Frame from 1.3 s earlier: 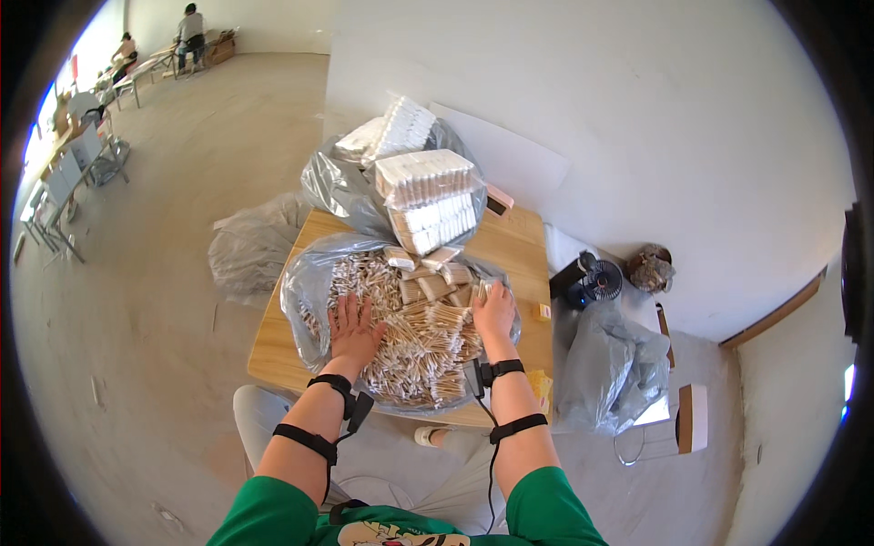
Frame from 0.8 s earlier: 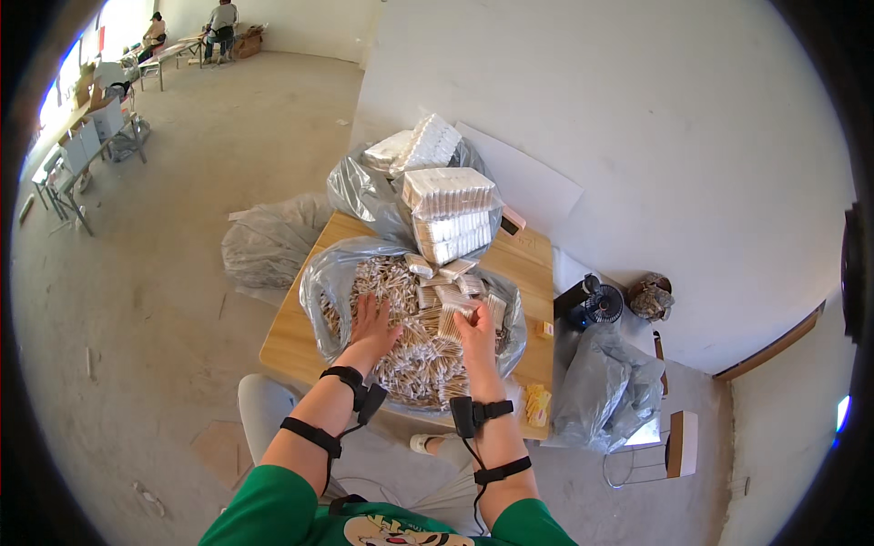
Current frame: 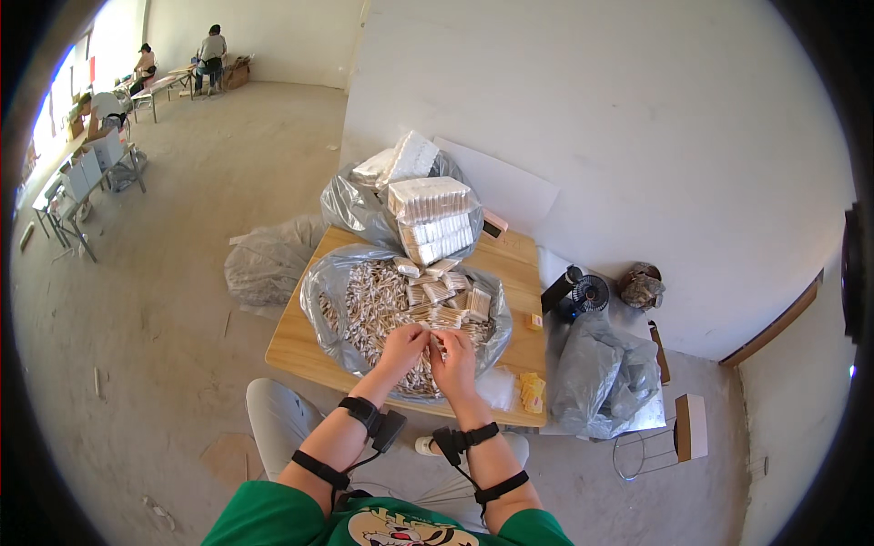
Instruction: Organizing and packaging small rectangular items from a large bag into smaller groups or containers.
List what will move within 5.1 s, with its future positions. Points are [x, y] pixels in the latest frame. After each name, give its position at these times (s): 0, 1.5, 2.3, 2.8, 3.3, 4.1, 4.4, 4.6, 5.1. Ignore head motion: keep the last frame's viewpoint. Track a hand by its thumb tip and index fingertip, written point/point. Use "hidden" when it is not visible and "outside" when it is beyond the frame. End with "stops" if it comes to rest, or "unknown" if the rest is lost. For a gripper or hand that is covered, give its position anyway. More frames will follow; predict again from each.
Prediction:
small clear cotton swab packet: [430, 340] [421, 327] [414, 318] [408, 327] [393, 306] [364, 315] [378, 330] [402, 340] [472, 379]
single yellow label: hidden hidden hidden hidden hidden [406, 305] [492, 351] [535, 391] hidden
left hand: [427, 333]/[427, 342] [414, 329]/[405, 326] [398, 307]/[392, 307] [392, 305]/[384, 316] [384, 288]/[373, 297] [347, 298]/[338, 310] [361, 310]/[355, 324] [387, 319]/[381, 332] [462, 357]/[454, 367]
right hand: [436, 343]/[435, 333] [439, 329]/[440, 322] [436, 314]/[430, 318] [442, 319]/[441, 328] [426, 320]/[432, 313] [410, 312]/[408, 311] [498, 350]/[499, 344] [539, 391]/[541, 388] [511, 385]/[518, 380]

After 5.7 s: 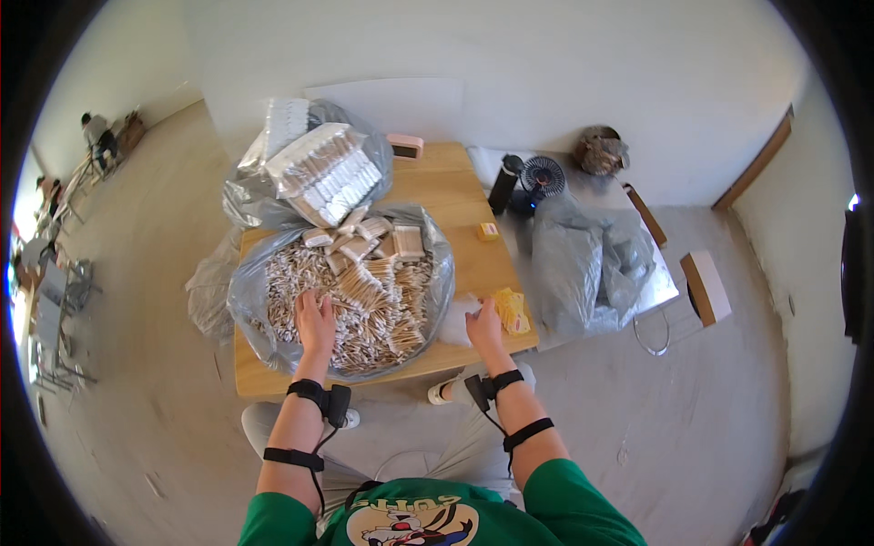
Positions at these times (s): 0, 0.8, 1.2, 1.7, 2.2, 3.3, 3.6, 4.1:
small clear cotton swab packet: hidden [413, 239] [363, 290] [380, 313] [380, 327] [370, 309] [368, 313] [357, 315]
left hand: [326, 299]/[317, 297] [346, 309]/[324, 291] [333, 301]/[327, 301] [360, 315]/[365, 323] [375, 316]/[375, 321] [355, 311]/[348, 314] [359, 312]/[349, 316] [361, 312]/[353, 310]
right hand: [470, 314]/[483, 302] [417, 239]/[427, 227] [377, 295]/[375, 279] [387, 304]/[384, 294] [378, 321]/[375, 308] [390, 308]/[388, 301] [389, 300]/[386, 291] [359, 296]/[361, 298]

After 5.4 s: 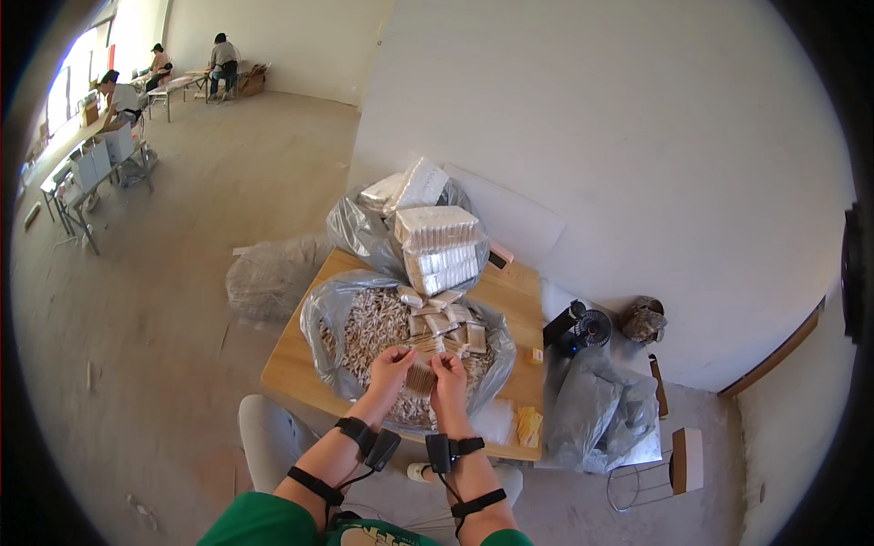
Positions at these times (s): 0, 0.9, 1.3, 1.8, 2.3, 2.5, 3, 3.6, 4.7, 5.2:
small clear cotton swab packet: [422, 374] [415, 377] [419, 375] [419, 375] [423, 373] [420, 357] [412, 365] [391, 339] [417, 359] [438, 375]
left hand: [412, 352]/[413, 354] [405, 349]/[405, 351] [407, 350]/[408, 355] [412, 345]/[410, 353] [421, 358]/[409, 356] [412, 347]/[402, 350] [400, 351]/[387, 358] [378, 329]/[369, 335] [398, 343]/[391, 356] [424, 358]/[419, 369]
right hand: [437, 357]/[437, 357] [428, 356]/[428, 358] [440, 355]/[436, 357] [432, 351]/[431, 353] [427, 344]/[426, 344] [442, 351]/[435, 350] [437, 356]/[432, 363] [439, 341]/[450, 333] [540, 423]/[540, 422] [527, 430]/[531, 429]

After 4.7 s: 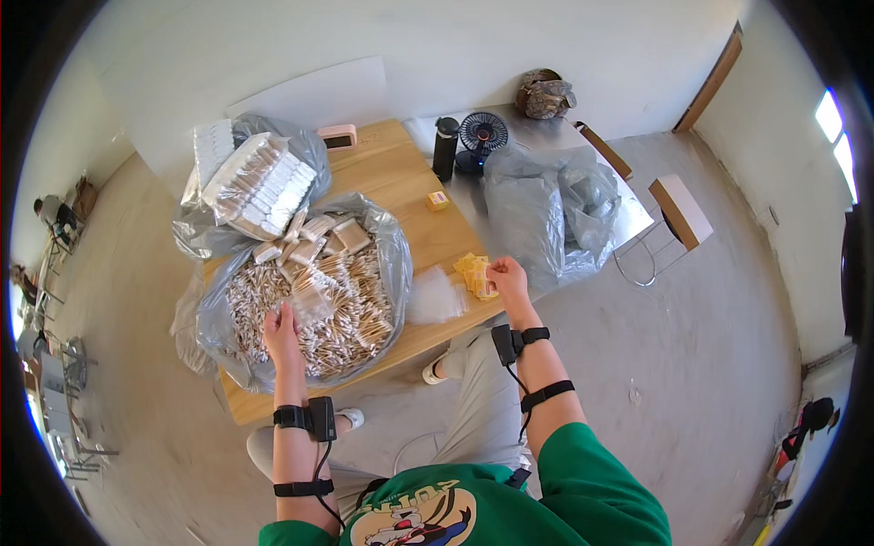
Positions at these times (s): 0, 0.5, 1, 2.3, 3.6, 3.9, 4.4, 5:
small clear cotton swab packet: [313, 303] [341, 303] [437, 290] hidden hidden hidden hidden hidden
small clear cotton swab packet: [351, 235] [351, 235] [351, 235] [356, 219] [341, 330] [343, 321] [347, 331] [309, 315]
left hand: [285, 304]/[288, 321] [314, 300]/[319, 312] [307, 313]/[304, 315] [300, 315]/[281, 303] [332, 317]/[331, 321] [339, 320]/[336, 323] [339, 333]/[330, 334] [298, 319]/[300, 321]
right hand: [490, 267]/[489, 266] [484, 282]/[487, 278] [453, 285]/[463, 270] [357, 232]/[366, 209] [338, 319]/[326, 304] [347, 312]/[344, 299] [351, 313]/[351, 309] [376, 298]/[374, 296]

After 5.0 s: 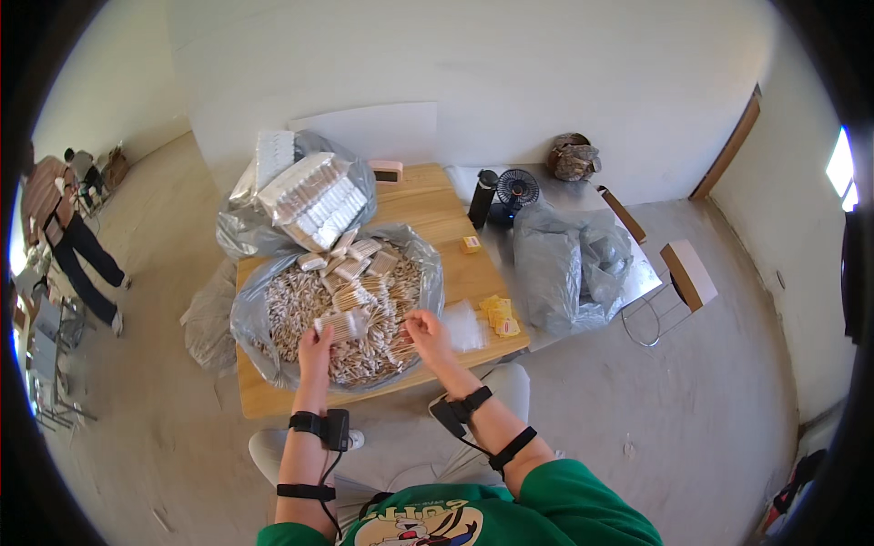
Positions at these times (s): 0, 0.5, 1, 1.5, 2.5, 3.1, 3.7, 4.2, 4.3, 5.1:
small clear cotton swab packet: [341, 326] hidden hidden hidden hidden hidden hidden [330, 345] [335, 352] [351, 349]
stack of yellow labels: [470, 244] [470, 244] [469, 245] [467, 247] [313, 263] [236, 302] [30, 243] [30, 243] [30, 243] hidden
left hand: [331, 328]/[331, 331] [321, 323]/[307, 309] [319, 327]/[308, 312] [320, 329]/[309, 313] [323, 321]/[313, 310] [310, 319]/[294, 307] [322, 325]/[304, 314] [327, 329]/[318, 330] [324, 328]/[316, 333] [328, 331]/[332, 345]
right hand: [409, 320]/[406, 318] [484, 258]/[491, 261] [468, 247]/[482, 249] [464, 254]/[477, 249] [322, 270]/[327, 255] [233, 300]/[243, 288] [215, 290]/[227, 273] [374, 331]/[376, 330] [366, 340]/[368, 339] [359, 337]/[359, 338]

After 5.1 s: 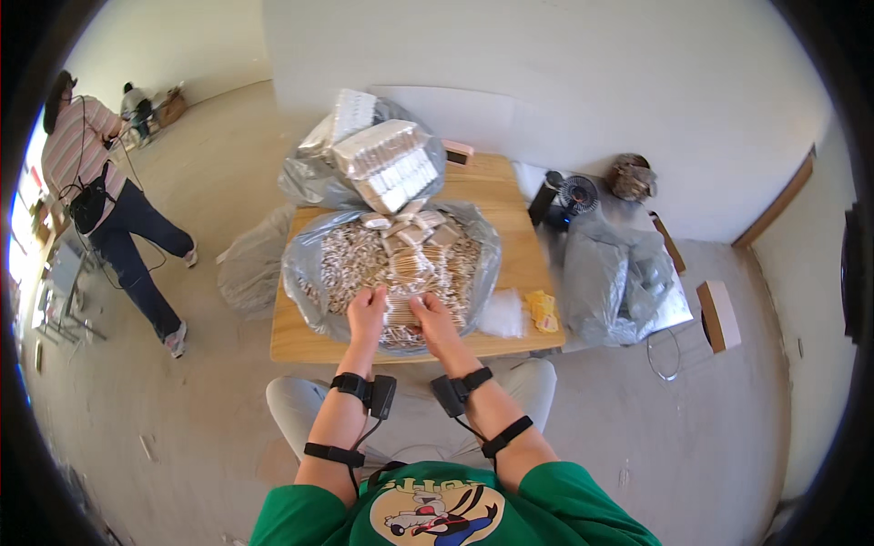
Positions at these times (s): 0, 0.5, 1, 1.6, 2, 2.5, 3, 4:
small clear cotton swab packet: [399, 311] [407, 311] [405, 310] [378, 297] [398, 299] [373, 308] [407, 311] [444, 328]
single yellow label: hidden hidden hidden hidden hidden [520, 304] [540, 316] hidden
left hand: [381, 289]/[381, 304] [388, 296]/[389, 312] [389, 298]/[385, 308] [358, 284]/[354, 294] [379, 284]/[376, 287] [349, 296]/[351, 301] [393, 301]/[386, 296] [439, 320]/[437, 319]
right hand: [411, 301]/[410, 302] [424, 293]/[426, 300] [423, 290]/[423, 300] [436, 268]/[444, 266] [417, 300]/[414, 298] [525, 310]/[522, 306] [543, 323]/[545, 320] [457, 311]/[458, 312]

